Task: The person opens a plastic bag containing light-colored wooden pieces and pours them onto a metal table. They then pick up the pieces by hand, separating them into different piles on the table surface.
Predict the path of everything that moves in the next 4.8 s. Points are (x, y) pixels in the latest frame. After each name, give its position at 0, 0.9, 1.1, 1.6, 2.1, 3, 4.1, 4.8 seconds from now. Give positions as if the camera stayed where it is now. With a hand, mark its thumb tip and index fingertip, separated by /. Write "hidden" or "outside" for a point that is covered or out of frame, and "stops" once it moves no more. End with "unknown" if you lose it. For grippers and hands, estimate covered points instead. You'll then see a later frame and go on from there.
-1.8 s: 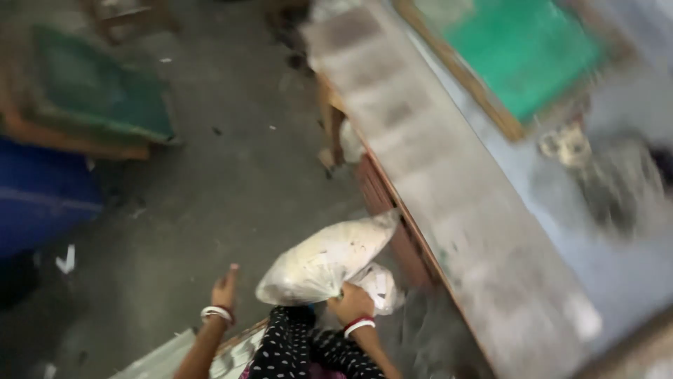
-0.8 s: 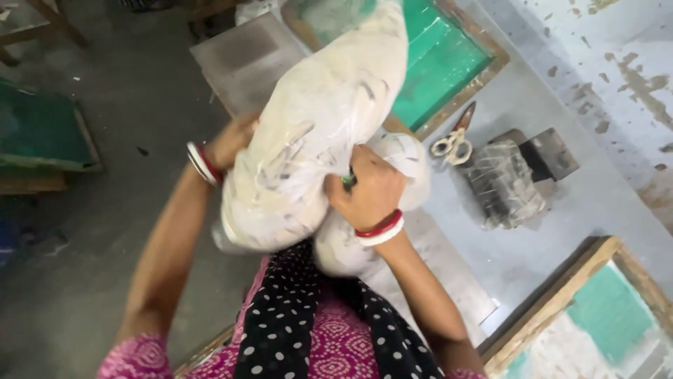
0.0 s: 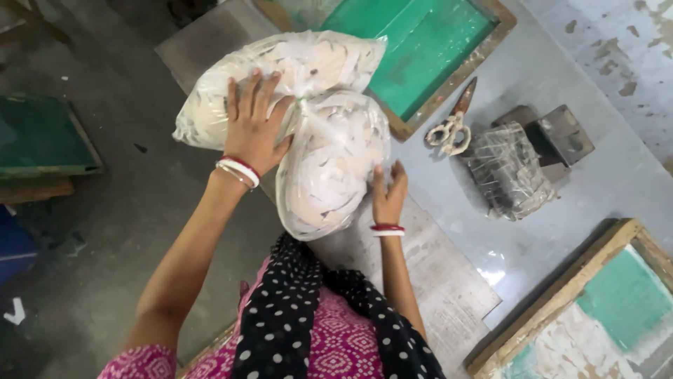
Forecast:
large elongated plastic bag of pieces with white label: (279, 80) (258, 100) (279, 126) (297, 175) (296, 186) stops
smaller round plastic bag of pieces: (329, 163) (376, 177) (399, 212) (398, 243) (394, 261) (400, 265) (391, 270) (376, 297)
left hand: (290, 138)/(290, 99) (296, 154)/(291, 119) (312, 197)/(322, 173) (323, 269)/(326, 256) (290, 221)/(288, 207) (394, 312)/(386, 304) (411, 314)/(413, 305) (404, 323)/(401, 313)
right hand: (377, 171)/(396, 163) (422, 213)/(416, 210) (445, 263)/(438, 274) (441, 276)/(435, 275) (442, 286)/(452, 279) (428, 280)/(436, 269) (416, 312)/(420, 303) (413, 329)/(414, 321)

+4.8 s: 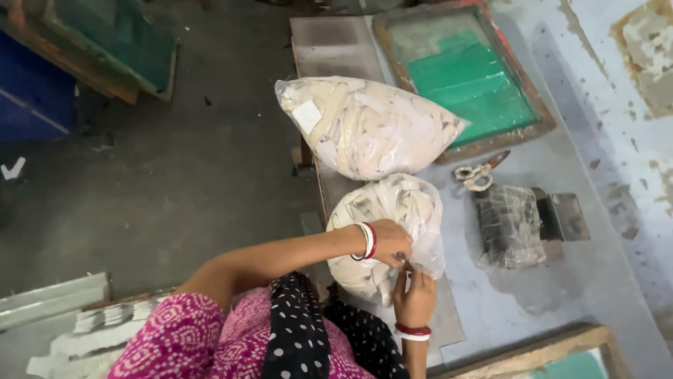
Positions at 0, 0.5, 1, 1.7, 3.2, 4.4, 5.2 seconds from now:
left hand: (397, 266)/(398, 259) (397, 265)/(398, 257) (402, 267)/(399, 258) (398, 270)/(396, 262) (400, 269)/(397, 260) (398, 265)/(403, 263) (413, 253)/(396, 247)
right hand: (404, 272)/(408, 264) (393, 270)/(399, 273) (411, 268)/(408, 270) (393, 269)/(401, 270) (398, 272)/(406, 270) (396, 275)/(398, 274) (401, 270)/(405, 271)

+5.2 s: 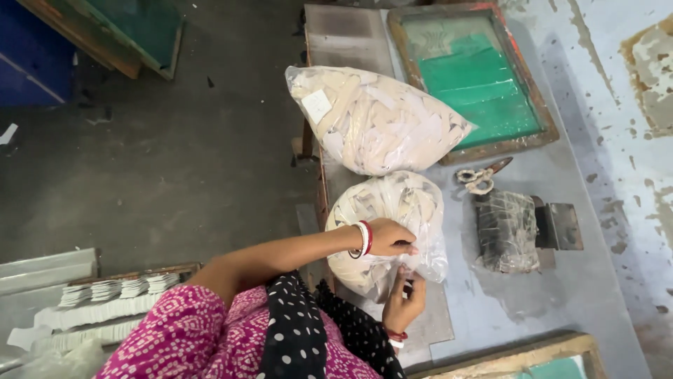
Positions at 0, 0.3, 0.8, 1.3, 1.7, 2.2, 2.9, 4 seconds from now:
smaller round plastic bag of pieces: (385, 232) (384, 231) (385, 227) (397, 219) (400, 222) (403, 221) (396, 219) (384, 231)
left hand: (414, 254)/(397, 246) (411, 249)/(399, 247) (410, 257)/(406, 244) (397, 264)/(412, 242) (399, 256)/(410, 249) (403, 256)/(406, 250) (399, 252)/(401, 249) (390, 261)/(392, 257)
right hand: (401, 270)/(405, 271) (405, 279)/(409, 264) (394, 270)/(407, 259) (406, 264)/(417, 258) (411, 266)/(425, 262) (413, 264)/(417, 259) (415, 257)/(413, 257) (405, 263)/(402, 268)

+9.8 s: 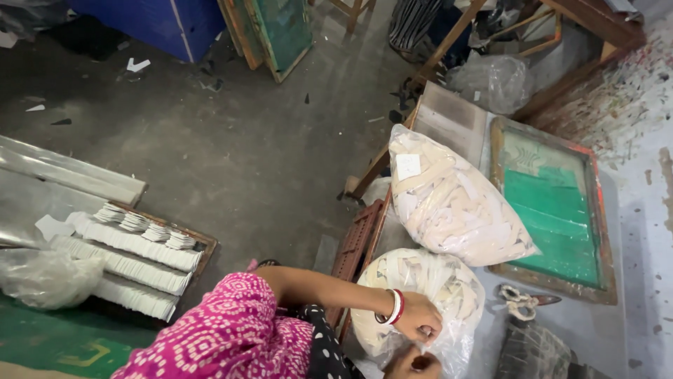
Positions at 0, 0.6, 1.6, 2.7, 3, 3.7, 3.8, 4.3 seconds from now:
smaller round plastic bag of pieces: (417, 305) (422, 307) (420, 313) (453, 344) (481, 350) (482, 349) (482, 347) (571, 255)
left hand: (424, 343)/(426, 343) (423, 348)/(431, 339) (417, 344)/(441, 336) (410, 334)/(424, 329) (435, 318)/(423, 296) (498, 317)/(474, 285) (489, 299)/(475, 279) (412, 196)/(401, 197)
right hand: (416, 342)/(420, 353) (422, 356)/(433, 354) (414, 348)/(444, 334) outside outside (534, 343)/(582, 347) (502, 345)/(559, 352) (599, 368)/(594, 365)

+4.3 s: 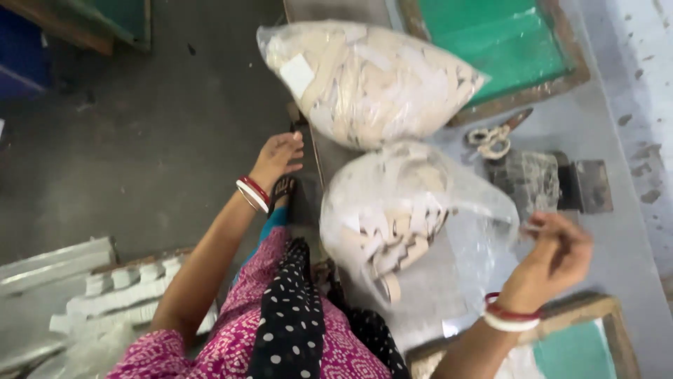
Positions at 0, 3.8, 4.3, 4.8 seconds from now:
smaller round plastic bag of pieces: (391, 213) (330, 73) stops
left hand: (297, 137)/(295, 138) (266, 350)/(306, 307) (321, 334)/(362, 319) (360, 308)/(398, 274)

